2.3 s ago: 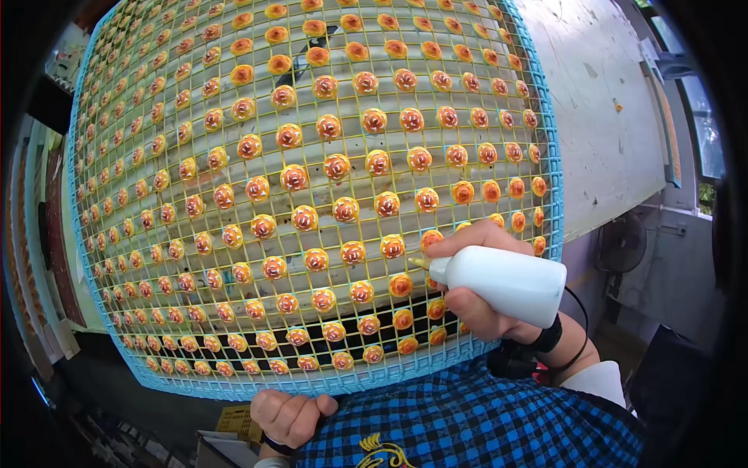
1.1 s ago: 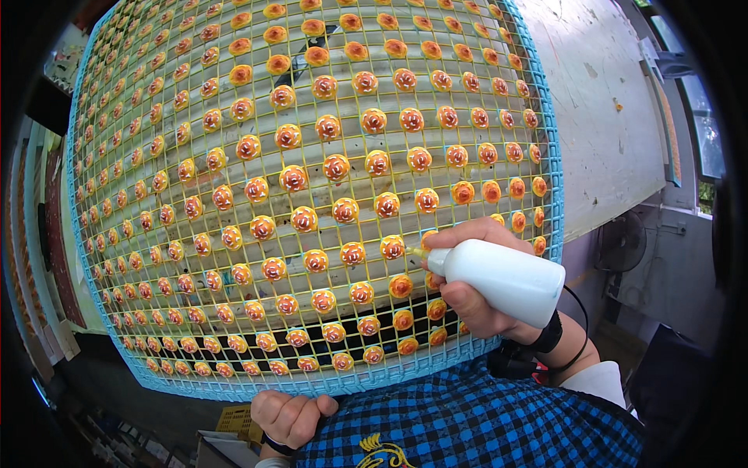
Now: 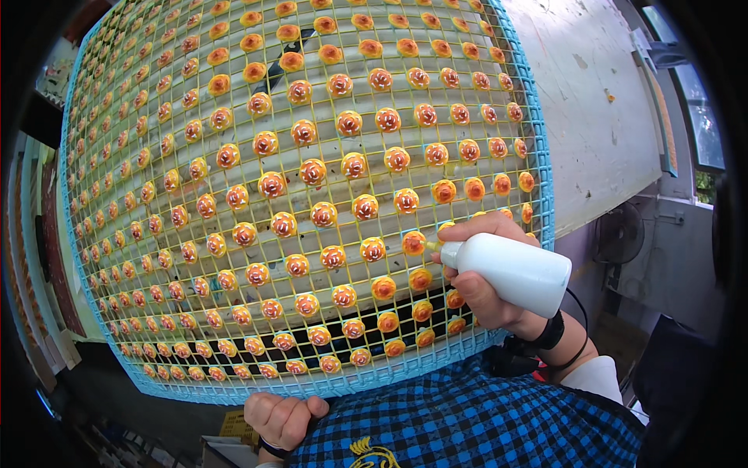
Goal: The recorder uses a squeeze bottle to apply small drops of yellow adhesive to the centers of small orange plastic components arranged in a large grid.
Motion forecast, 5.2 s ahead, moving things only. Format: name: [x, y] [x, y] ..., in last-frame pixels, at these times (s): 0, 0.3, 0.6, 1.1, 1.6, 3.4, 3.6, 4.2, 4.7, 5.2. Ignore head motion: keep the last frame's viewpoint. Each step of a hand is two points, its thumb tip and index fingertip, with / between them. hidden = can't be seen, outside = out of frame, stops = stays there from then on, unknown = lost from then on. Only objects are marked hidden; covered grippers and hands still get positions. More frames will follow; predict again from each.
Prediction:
white squeeze bottle: [510, 273] [507, 273] [510, 275] [507, 280] [510, 281] [523, 269] [524, 266] [518, 266] [522, 267] [510, 268]
right hand: [449, 279]/[453, 243] [446, 281]/[450, 244] [446, 285]/[451, 247] [446, 291]/[450, 251] [449, 293]/[453, 253] [468, 272]/[467, 248] [469, 268]/[467, 246] [463, 269]/[460, 243] [463, 269]/[462, 242] [448, 276]/[453, 240]

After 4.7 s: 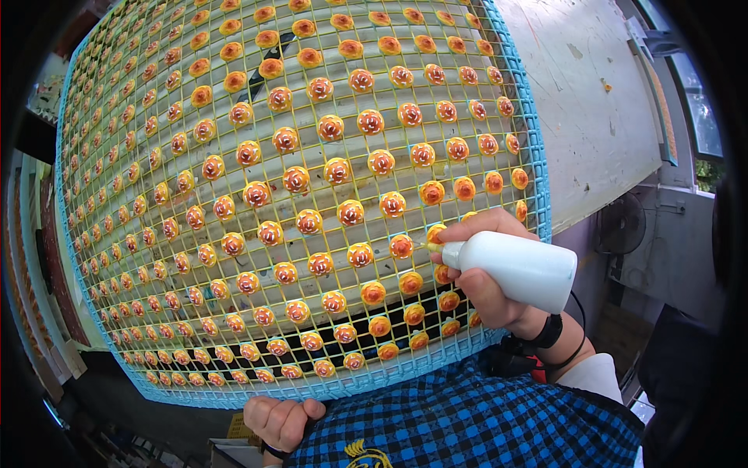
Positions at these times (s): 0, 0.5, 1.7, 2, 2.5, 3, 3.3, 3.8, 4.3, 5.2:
right hand: [453, 273]/[452, 245] [437, 280]/[443, 243] [446, 286]/[447, 248] [455, 282]/[452, 248] [456, 283]/[452, 252] [458, 279]/[455, 254] [456, 284]/[452, 255] [444, 292]/[446, 253] [459, 280]/[456, 250] [480, 273]/[466, 237]

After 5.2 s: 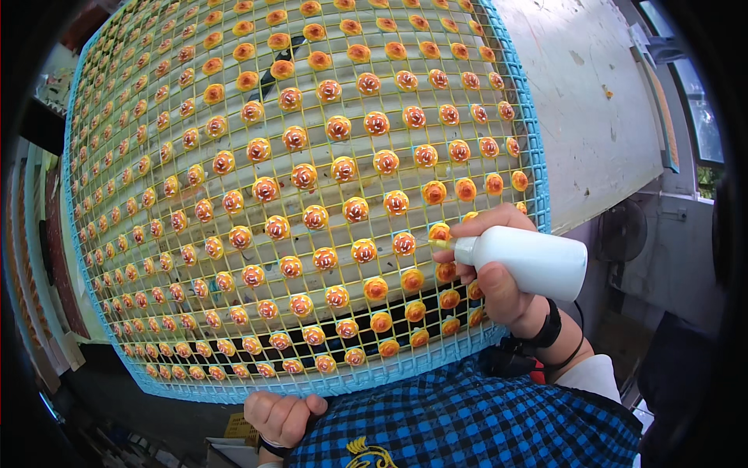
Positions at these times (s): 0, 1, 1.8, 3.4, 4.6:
white squeeze bottle: [525, 261] [478, 314] [471, 302] [483, 301] [482, 301]
blue-rimmed wire mesh tray of orange pieces: [265, 190] [245, 223] [277, 208] stops
right hand: [478, 268]/[465, 235] [422, 329]/[420, 299] [407, 315]/[414, 295] [417, 313]/[426, 300] [417, 316]/[424, 308]

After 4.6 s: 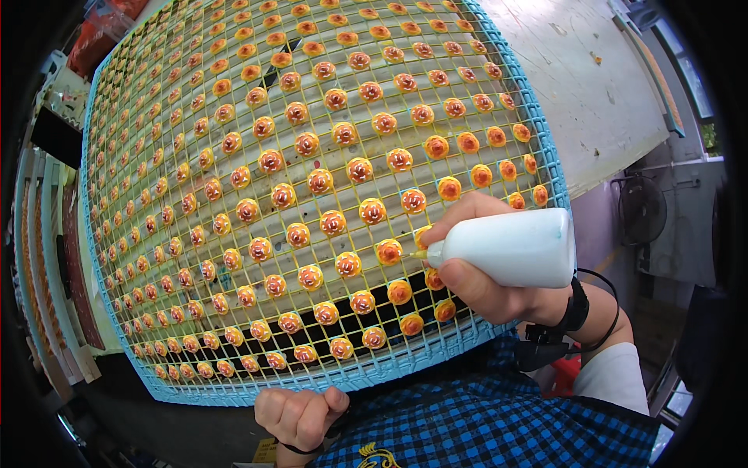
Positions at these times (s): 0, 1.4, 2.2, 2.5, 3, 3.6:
white squeeze bottle: [505, 248] [499, 256] [492, 265] [490, 266] [487, 265] [493, 263]
right hand: [435, 275]/[442, 265] [433, 283]/[442, 272] [426, 288]/[436, 271] [422, 289]/[426, 258] [419, 294]/[424, 258] [425, 290]/[434, 265]

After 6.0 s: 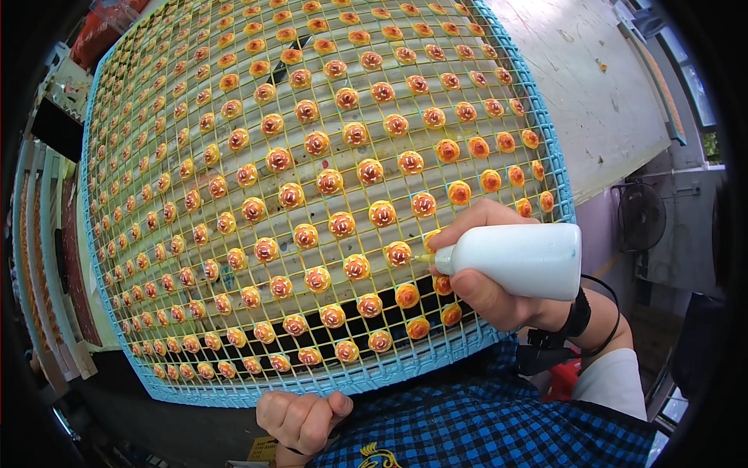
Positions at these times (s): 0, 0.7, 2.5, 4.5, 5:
white squeeze bottle: [513, 260] [510, 256] [546, 242] [543, 252] [542, 248]
right hand: [442, 287]/[449, 269] [441, 280]/[446, 263] [484, 251]/[486, 241] [480, 272]/[488, 265] [479, 268]/[486, 260]

